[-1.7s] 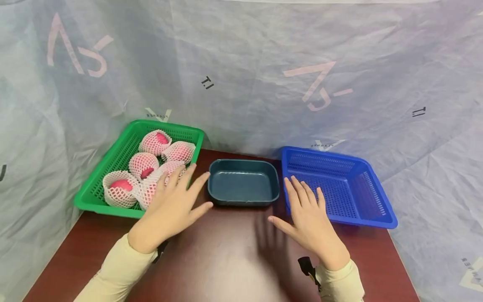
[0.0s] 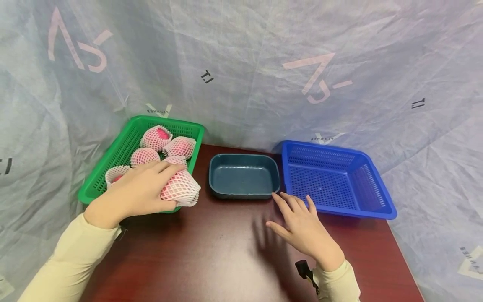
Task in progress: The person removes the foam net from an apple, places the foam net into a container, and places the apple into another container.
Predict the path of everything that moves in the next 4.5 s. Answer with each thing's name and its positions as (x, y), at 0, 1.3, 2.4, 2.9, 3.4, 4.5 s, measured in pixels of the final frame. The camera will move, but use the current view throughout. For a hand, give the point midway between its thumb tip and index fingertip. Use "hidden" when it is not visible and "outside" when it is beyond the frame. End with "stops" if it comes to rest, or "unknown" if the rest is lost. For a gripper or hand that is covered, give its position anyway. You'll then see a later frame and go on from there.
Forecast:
red-yellow apple: (178, 187) (233, 198) (262, 210) (272, 205) (285, 204) (281, 212)
white foam net: (181, 189) (235, 198) (248, 207) (243, 201) (234, 184) (234, 172)
left hand: (180, 185) (235, 198) (228, 206) (222, 202) (214, 184) (227, 162)
right hand: (271, 209) (246, 205) (265, 210) (276, 206) (291, 205) (286, 212)

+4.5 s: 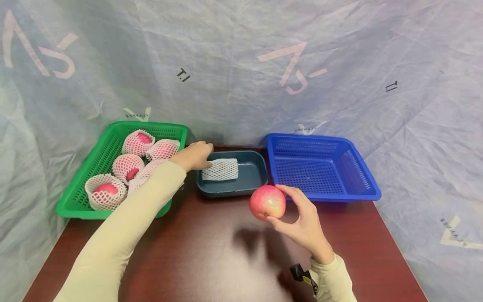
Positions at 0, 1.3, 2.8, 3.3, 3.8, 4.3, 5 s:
red-yellow apple: (268, 204) (290, 161) (296, 159) stops
left hand: (213, 160) (184, 204) (172, 213) (174, 211) (178, 208) (168, 189) (157, 166)
right hand: (273, 204) (293, 160) (292, 150) (296, 158) (304, 191) (300, 197) (295, 208)

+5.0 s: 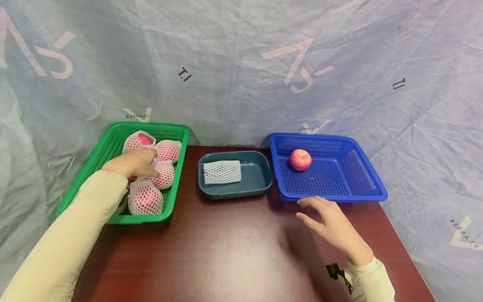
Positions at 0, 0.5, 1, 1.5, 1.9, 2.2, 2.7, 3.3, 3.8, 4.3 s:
red apple: (162, 174) (163, 174) (163, 174) (160, 166) (166, 176) (169, 181) (192, 198) (217, 209) (222, 214) (227, 216)
white foam net: (162, 174) (164, 174) (164, 174) (160, 166) (166, 176) (169, 181) (192, 198) (217, 209) (221, 214) (221, 216)
left hand: (158, 168) (159, 179) (160, 180) (158, 164) (163, 173) (166, 181) (189, 196) (216, 209) (221, 214) (224, 215)
right hand: (300, 211) (296, 216) (290, 219) (284, 221) (281, 223) (281, 223) (267, 214) (233, 205) (227, 217) (231, 218)

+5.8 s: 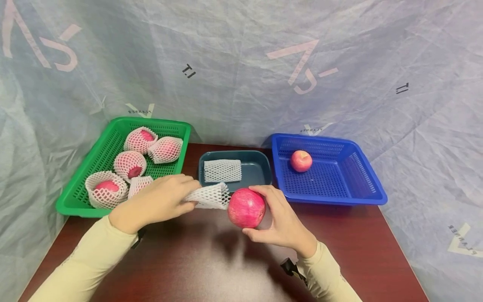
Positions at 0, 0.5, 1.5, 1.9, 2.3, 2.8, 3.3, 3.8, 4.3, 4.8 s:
red apple: (246, 208) (249, 211) (256, 212) (256, 212) (251, 214) (258, 209) (314, 168) (328, 166) (323, 168) (323, 168)
white foam net: (208, 196) (223, 167) (226, 178) stops
left hand: (196, 200) (213, 170) (223, 179) (215, 177) (205, 195) (201, 203) (193, 211) (189, 215) stops
right hand: (247, 210) (249, 212) (254, 214) (254, 214) (250, 215) (258, 209) (316, 168) (330, 164) (325, 167) (320, 164)

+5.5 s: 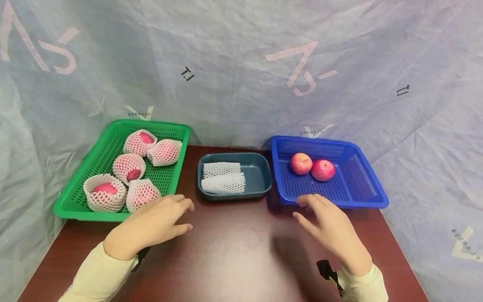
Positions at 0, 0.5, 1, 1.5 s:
left hand: (191, 222) (180, 198) (171, 149) (169, 149)
right hand: (298, 209) (293, 212) (289, 217) (291, 227)

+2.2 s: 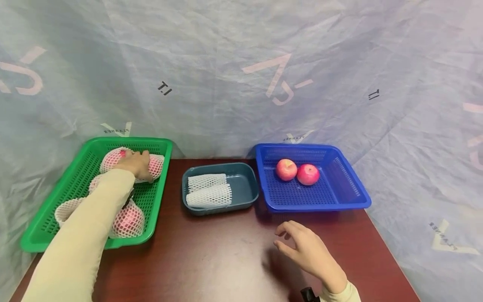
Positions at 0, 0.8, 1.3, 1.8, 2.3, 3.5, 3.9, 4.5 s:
red apple: (149, 167) (150, 172) (164, 207) (176, 216) (200, 230) (218, 231) (224, 231) (243, 227)
white foam net: (151, 167) (153, 172) (166, 206) (177, 217) (201, 230) (215, 231) (218, 231) (202, 216)
left hand: (150, 167) (150, 171) (162, 205) (173, 215) (197, 231) (206, 230) (196, 230) (181, 211)
right hand: (277, 240) (270, 243) (266, 243) (264, 234) (236, 222) (221, 232) (229, 230) (243, 228)

